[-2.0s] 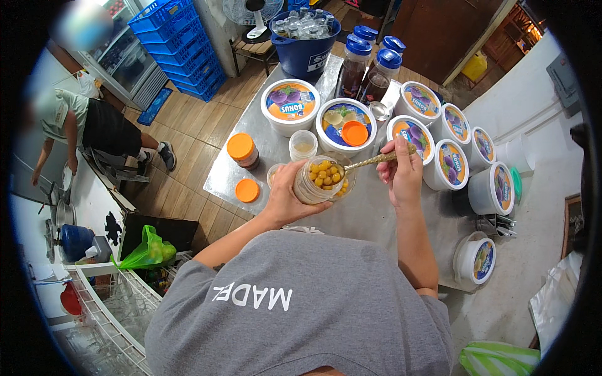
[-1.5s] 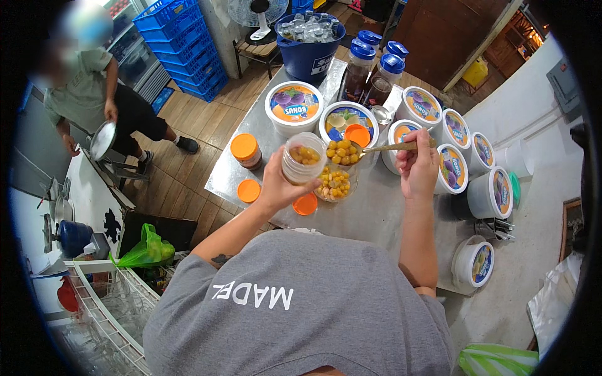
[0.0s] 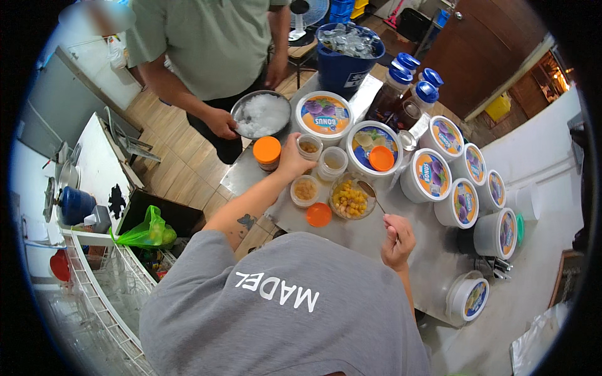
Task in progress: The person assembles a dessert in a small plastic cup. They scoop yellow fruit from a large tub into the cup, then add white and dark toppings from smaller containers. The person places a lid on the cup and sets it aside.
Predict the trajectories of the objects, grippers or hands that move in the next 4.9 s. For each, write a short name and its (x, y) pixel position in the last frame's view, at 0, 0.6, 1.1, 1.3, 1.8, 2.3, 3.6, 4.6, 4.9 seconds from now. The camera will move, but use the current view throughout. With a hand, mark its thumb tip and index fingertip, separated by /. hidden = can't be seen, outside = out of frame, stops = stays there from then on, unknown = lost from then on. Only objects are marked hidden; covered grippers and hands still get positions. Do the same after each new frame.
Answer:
clear jar of yellow fruit: (309, 149) (297, 155) stops
long metal spoon: (378, 203) (330, 166) (316, 155) (311, 152) (300, 143) (300, 143) (318, 172) (378, 180) (398, 195)
clear jar of dark red beans: (268, 160) (268, 160) (266, 159) (253, 162) (240, 200) (238, 195) (273, 171) (325, 171) (330, 164)
orange screw lid: (267, 149) (267, 149) (267, 147) (253, 151) (241, 190) (258, 180) (267, 145) (322, 142) (326, 134)
left hand: (315, 163)/(299, 134) (274, 174)/(257, 158) (281, 160)/(260, 140) (269, 166)/(254, 140) (244, 222)/(255, 188) (235, 223)/(255, 181) (282, 186)/(273, 153) (325, 187)/(323, 150) (330, 181)/(326, 144)
right hand: (388, 222)/(386, 218) (342, 172)/(343, 169) (270, 150)/(279, 118) (242, 168)/(258, 137) (255, 206)/(235, 200) (270, 193)/(267, 159) (351, 177)/(350, 170) (413, 184)/(406, 181) (428, 204)/(423, 200)

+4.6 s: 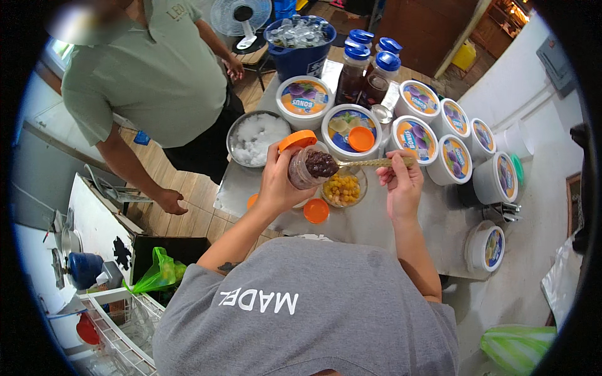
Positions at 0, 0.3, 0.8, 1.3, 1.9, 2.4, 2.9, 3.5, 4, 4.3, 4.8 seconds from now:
long metal spoon: (361, 163) (387, 171) (360, 180) (360, 179) (299, 185) (264, 197) (220, 166) (217, 169) (215, 180) (238, 182) (247, 179)
clear jar of dark red beans: (309, 167) (313, 159) (294, 162) (286, 172) (271, 185) (257, 211) (225, 184) (224, 183) (225, 195) (243, 197) (251, 195)
orange screw lid: (297, 141) (299, 132) (280, 137) (274, 147) (265, 156) (261, 180) (327, 186) (294, 183) (273, 181) (262, 180) (264, 180)
left hand: (313, 184)/(301, 148) (316, 176)/(302, 141) (304, 180)/(282, 147) (298, 191)/(277, 157) (286, 201)/(266, 166) (276, 233)/(271, 190) (252, 195)/(232, 173) (249, 190)/(226, 172) (250, 202)/(228, 186) (263, 208)/(240, 187) (266, 211)/(248, 183)
right hand: (398, 156)/(391, 155) (419, 172)/(413, 168) (373, 196)/(373, 189) (377, 193)/(377, 189) (339, 183)/(339, 175) (264, 175)/(254, 168) (334, 180)/(322, 163) (264, 202)/(251, 185) (267, 193)/(257, 179) (261, 191)/(265, 176) (356, 210)/(364, 200)

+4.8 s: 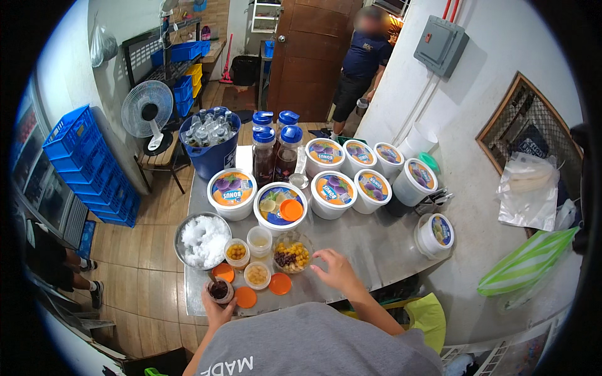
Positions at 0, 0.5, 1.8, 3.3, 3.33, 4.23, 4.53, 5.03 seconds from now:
clear plastic bag: hidden hidden hidden (361, 241) (356, 244) (365, 240) (348, 250) (376, 230)
left hand: (235, 301)/(209, 283) (220, 314)/(195, 295) unknown
right hand: (313, 267)/(316, 257) (314, 264)/(316, 255) (272, 211)/(265, 201) (345, 270)/(355, 258) (348, 269)/(357, 261) (366, 245)/(373, 236) (377, 252)/(371, 248) (357, 226)/(362, 209)

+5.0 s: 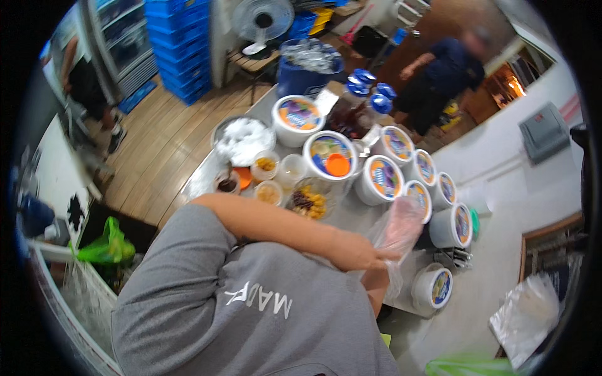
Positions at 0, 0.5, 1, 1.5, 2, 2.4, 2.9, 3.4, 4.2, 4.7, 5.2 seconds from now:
clear plastic bag: (397, 235) (377, 170) (259, 135) (264, 124) (361, 182) (355, 179) (285, 132) (425, 304) (423, 340) (411, 325) (429, 315)
white tub lid with blue label: (440, 288) (440, 288) (440, 288) (440, 288) (440, 288) (440, 288) (440, 288) (444, 287) (442, 298) (378, 275) (378, 275)
left hand: (355, 264)/(379, 266) (208, 141)/(201, 133) (230, 162)/(221, 148) (229, 159)/(218, 148) (181, 169)/(171, 157) (182, 157)/(175, 143) (191, 141)/(187, 121) (366, 225)/(383, 213) (365, 255)/(374, 245) (320, 232)/(309, 231) (291, 213)/(290, 210)
right hand: (383, 221)/(397, 210) (351, 159)/(370, 127) (247, 144)/(235, 132) (248, 129)/(242, 119) (326, 177)/(322, 156) (311, 169)/(311, 151) (272, 114)/(273, 101) (433, 285)/(437, 282) (429, 314)/(430, 315) (413, 305)/(411, 307) (430, 298)/(433, 299)

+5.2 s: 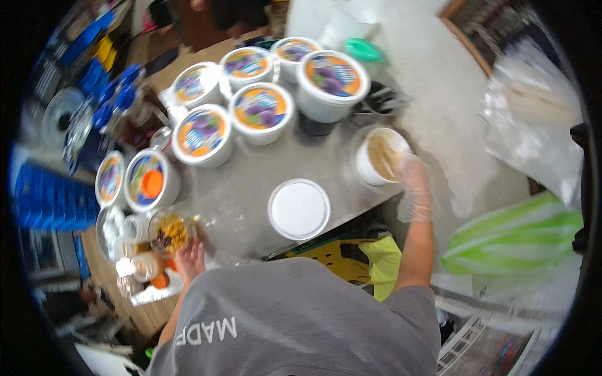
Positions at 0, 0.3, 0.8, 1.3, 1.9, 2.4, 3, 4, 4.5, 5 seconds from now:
clear dessert cup: (172, 233) (208, 210) (310, 173) (341, 165) (350, 164) (352, 165) (350, 163) (330, 161) (223, 187) (201, 205)
clear plastic bag: (414, 186) (409, 184) (409, 178) (412, 181) (424, 189) (425, 186) (417, 185) (417, 179) (408, 191) (346, 225)
small white plastic spoon: (388, 162) (389, 156) (390, 156) (385, 158) (395, 151) (402, 152) (392, 157) (395, 156) (392, 163) (392, 163)
left hand: (181, 245)/(184, 238) (205, 231)/(199, 216) (290, 185)/(291, 178) (328, 174)/(324, 171) (339, 173)/(334, 168) (341, 174)/(336, 167) (339, 172)/(338, 169) (316, 173)/(316, 167) (226, 200)/(222, 187) (206, 218)/(204, 207)
right hand: (399, 169)/(405, 165) (394, 166)/(399, 167) (395, 160)/(397, 159) (394, 156)/(395, 159) (410, 162)/(407, 157) (412, 162)/(410, 159) (405, 159)/(405, 158) (407, 158)/(407, 158) (402, 167)/(400, 165) (335, 205)/(339, 204)

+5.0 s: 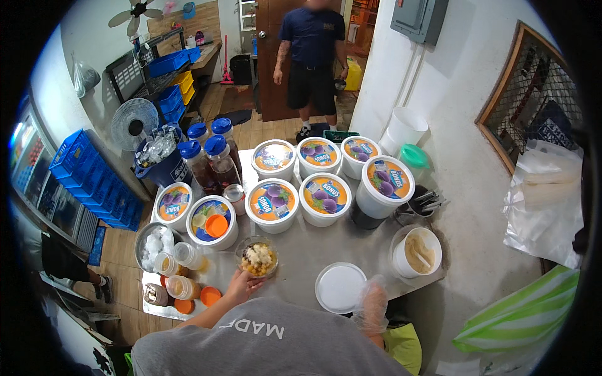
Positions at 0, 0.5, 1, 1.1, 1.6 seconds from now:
clear plastic bag: (372, 306) (376, 309) (438, 279) (434, 283) (447, 267)
white tub lid with blue label: (341, 288) (347, 281) (463, 249) (462, 244) (437, 235)
left hand: (250, 272)/(249, 262) (238, 271)/(243, 266) (230, 276)/(231, 271) (226, 275)/(226, 269) (191, 269)/(192, 264)
right hand: (365, 288)/(369, 287) (371, 288)/(375, 282) (435, 264)/(439, 261) (435, 261)/(437, 260) (444, 246)/(452, 244)

